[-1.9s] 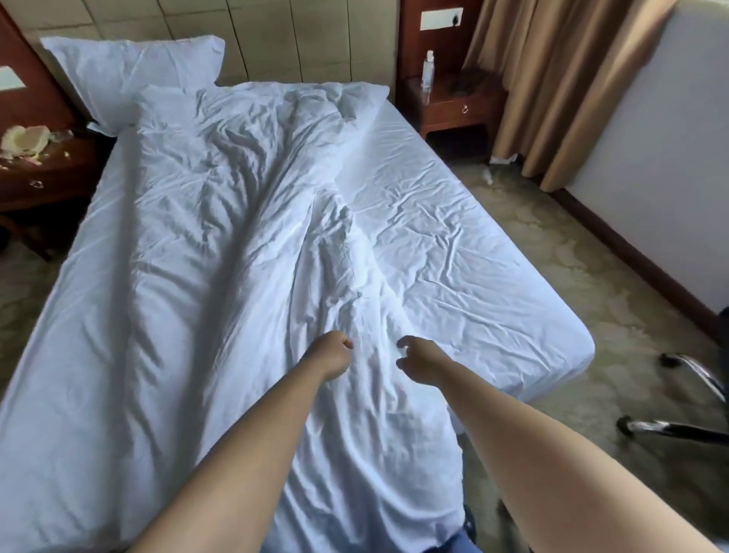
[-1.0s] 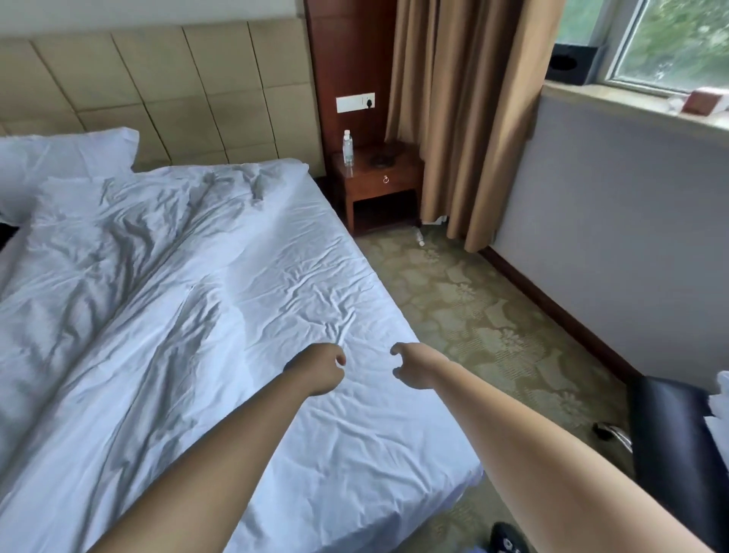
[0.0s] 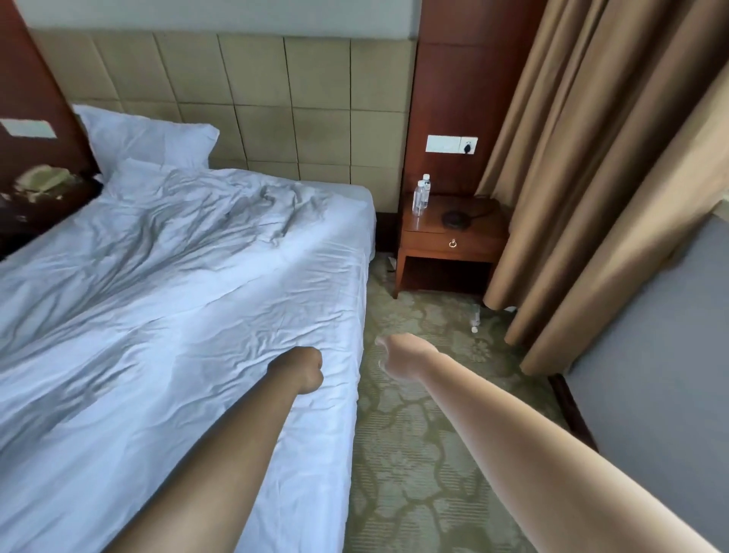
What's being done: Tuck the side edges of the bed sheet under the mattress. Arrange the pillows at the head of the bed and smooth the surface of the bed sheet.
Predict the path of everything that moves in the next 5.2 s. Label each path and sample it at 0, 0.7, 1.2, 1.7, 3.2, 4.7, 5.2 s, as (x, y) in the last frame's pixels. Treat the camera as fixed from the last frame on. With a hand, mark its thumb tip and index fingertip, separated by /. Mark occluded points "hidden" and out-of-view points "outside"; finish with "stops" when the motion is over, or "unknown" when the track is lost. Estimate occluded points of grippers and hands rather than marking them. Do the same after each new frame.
white duvet: (114, 291) (114, 291) (114, 291) (114, 291) (223, 163) (166, 185) (176, 179)
left hand: (311, 369)/(318, 364) (351, 241)/(348, 239) (313, 209)/(312, 207) (314, 214)/(308, 212) (288, 175)/(269, 169) (193, 162)/(189, 164) (179, 151)/(162, 134)
right hand: (387, 354)/(377, 332) (399, 228)/(385, 222) (342, 198)/(332, 196) (324, 201)/(316, 205) (282, 147)/(278, 149) (213, 148)/(215, 157) (200, 143)/(184, 131)

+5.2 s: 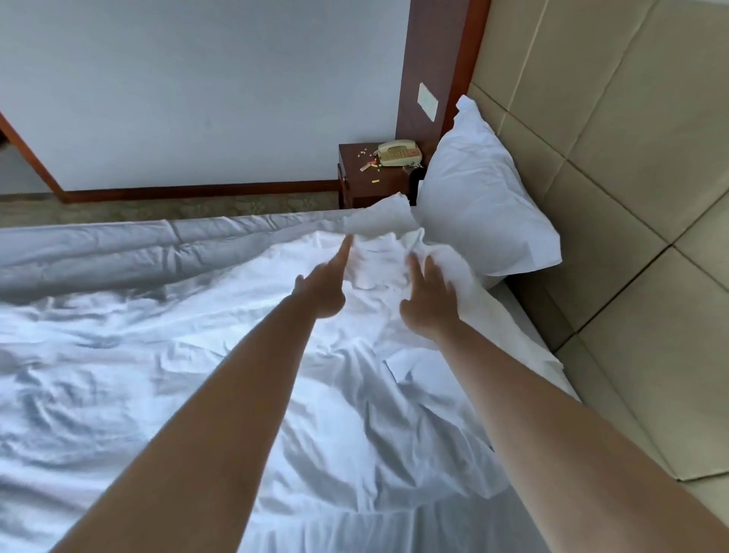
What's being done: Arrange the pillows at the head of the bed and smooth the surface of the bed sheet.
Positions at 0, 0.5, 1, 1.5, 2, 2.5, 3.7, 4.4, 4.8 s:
white duvet: (182, 365) (130, 363) stops
left hand: (334, 287)/(348, 235) (326, 371)/(340, 339) outside/(280, 484) outside unknown
right hand: (409, 296)/(414, 249) (395, 374)/(401, 332) outside/(392, 490) outside unknown

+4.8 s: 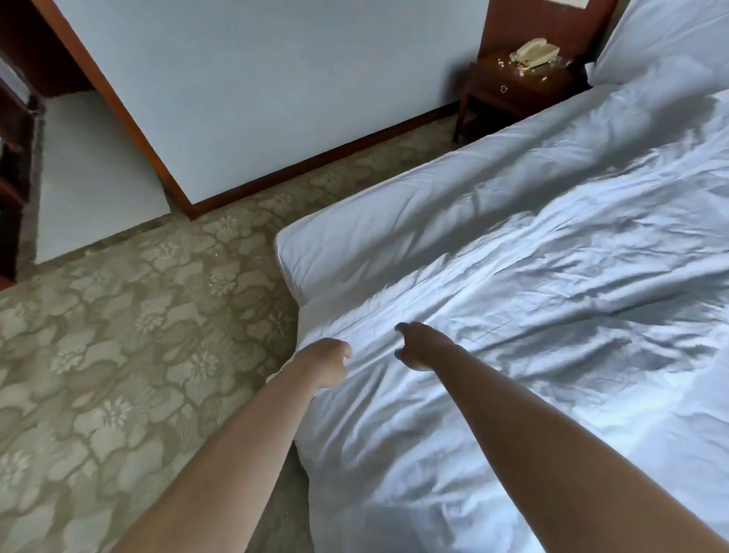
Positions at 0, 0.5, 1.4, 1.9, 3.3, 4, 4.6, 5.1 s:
white duvet: (575, 265) (575, 265) (612, 301) (587, 297) (611, 281) (590, 301) (576, 301) (571, 289)
left hand: (337, 361)/(352, 346) (384, 315)/(392, 299) (364, 218)/(373, 230) (379, 189)/(387, 204) (431, 232)/(426, 233) (369, 267)/(371, 280) (343, 272)/(334, 280) (333, 266)/(330, 283)
right hand: (401, 347)/(396, 324) (421, 316)/(426, 306) (403, 257)/(434, 269) (372, 234)/(384, 239) (378, 272)/(384, 272) (313, 304)/(314, 317) (299, 313)/(299, 319) (286, 291)/(295, 308)

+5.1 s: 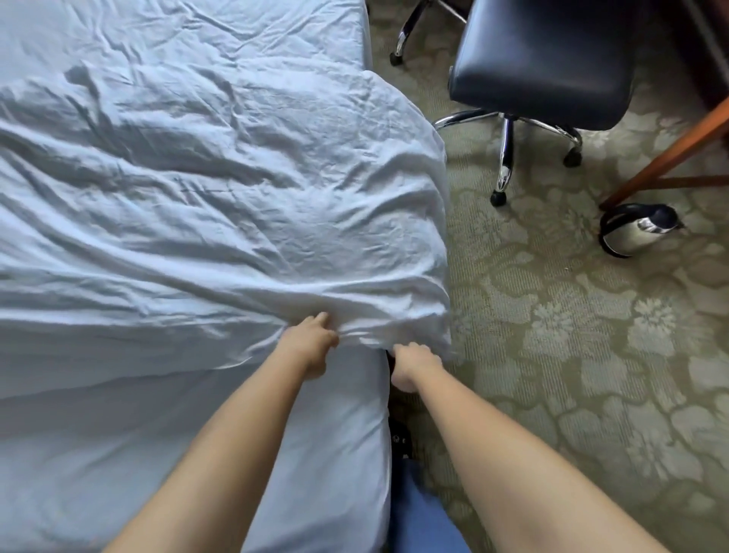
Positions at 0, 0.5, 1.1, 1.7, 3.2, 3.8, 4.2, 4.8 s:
white duvet: (97, 211) (24, 228) (24, 228) (26, 226) outside outside outside outside
left hand: (315, 355)/(334, 340) (163, 399)/(195, 369) outside outside/(17, 306) outside outside outside outside
right hand: (399, 379)/(397, 358) (241, 392)/(250, 355) (6, 435)/(28, 388) (71, 342)/(56, 298) outside (1, 395)/(24, 375) outside outside

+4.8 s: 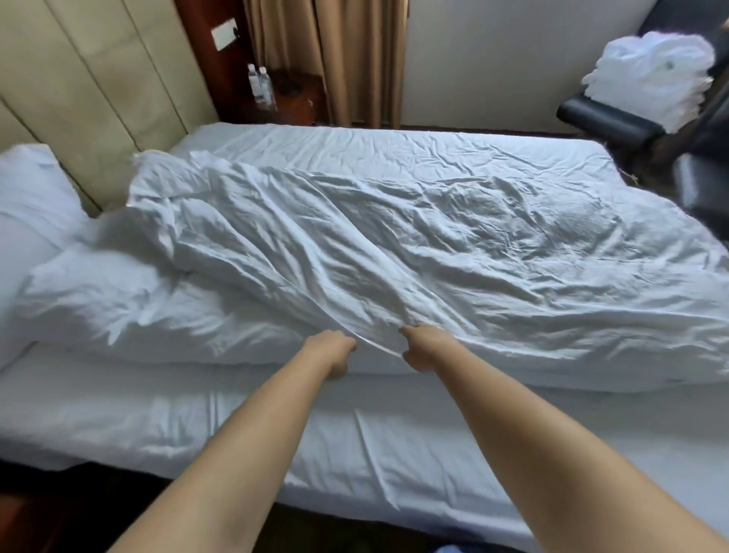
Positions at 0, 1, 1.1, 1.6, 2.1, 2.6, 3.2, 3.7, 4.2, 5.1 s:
white duvet: (393, 262) (367, 244) (370, 246) (350, 232) (332, 245) (339, 238) (274, 231) (251, 218) (254, 251) (231, 246)
left hand: (335, 356)/(351, 347) (273, 298)/(300, 277) (275, 292)/(298, 277) (260, 279)/(259, 265) (224, 287)/(249, 281) (191, 292)/(210, 288) (149, 260)/(157, 262) (116, 251)/(134, 243) (50, 348)/(76, 326) (76, 325)/(106, 296)
right hand: (411, 349)/(401, 328) (316, 306)/(310, 277) (319, 302)/(313, 277) (308, 281)/(304, 276) (304, 312)/(299, 312) (243, 295)/(246, 288) (173, 296)/(191, 273) (160, 255)/(160, 256) (150, 327)/(162, 324) (142, 337)/(148, 323)

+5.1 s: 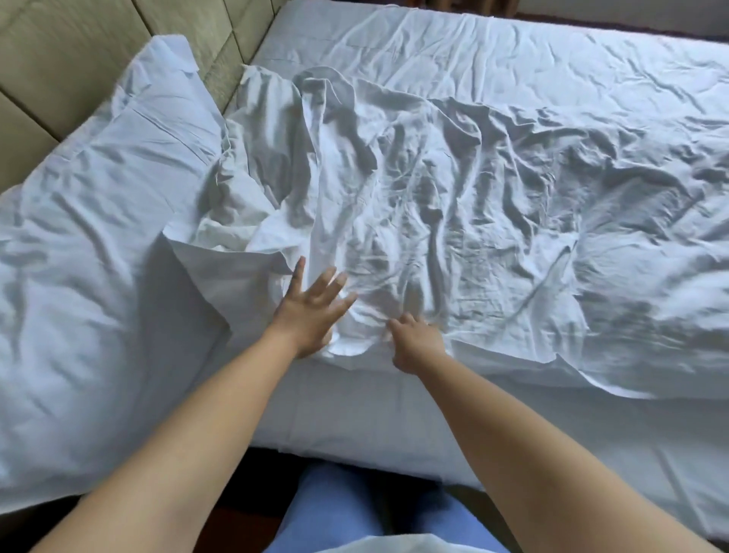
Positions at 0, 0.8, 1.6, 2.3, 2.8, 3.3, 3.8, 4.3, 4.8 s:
white duvet: (592, 245) (612, 268) (593, 245) (477, 206) (502, 195) (504, 191) (530, 206) (527, 204) (519, 208)
left hand: (317, 332)/(345, 292) (304, 362)/(305, 349) (282, 271)/(276, 233) (206, 208)/(195, 192) (218, 232)/(171, 223) (263, 251)/(271, 243) (241, 173)/(286, 197) (246, 227)/(259, 224) (223, 194)/(249, 199)
right hand: (402, 348)/(392, 323) (429, 365)/(430, 341) (358, 303)/(346, 282) (243, 214)/(266, 206) (266, 206)/(271, 209) (274, 196)/(286, 200) (273, 222)/(257, 213) (287, 197)/(280, 195) (263, 250)/(243, 241)

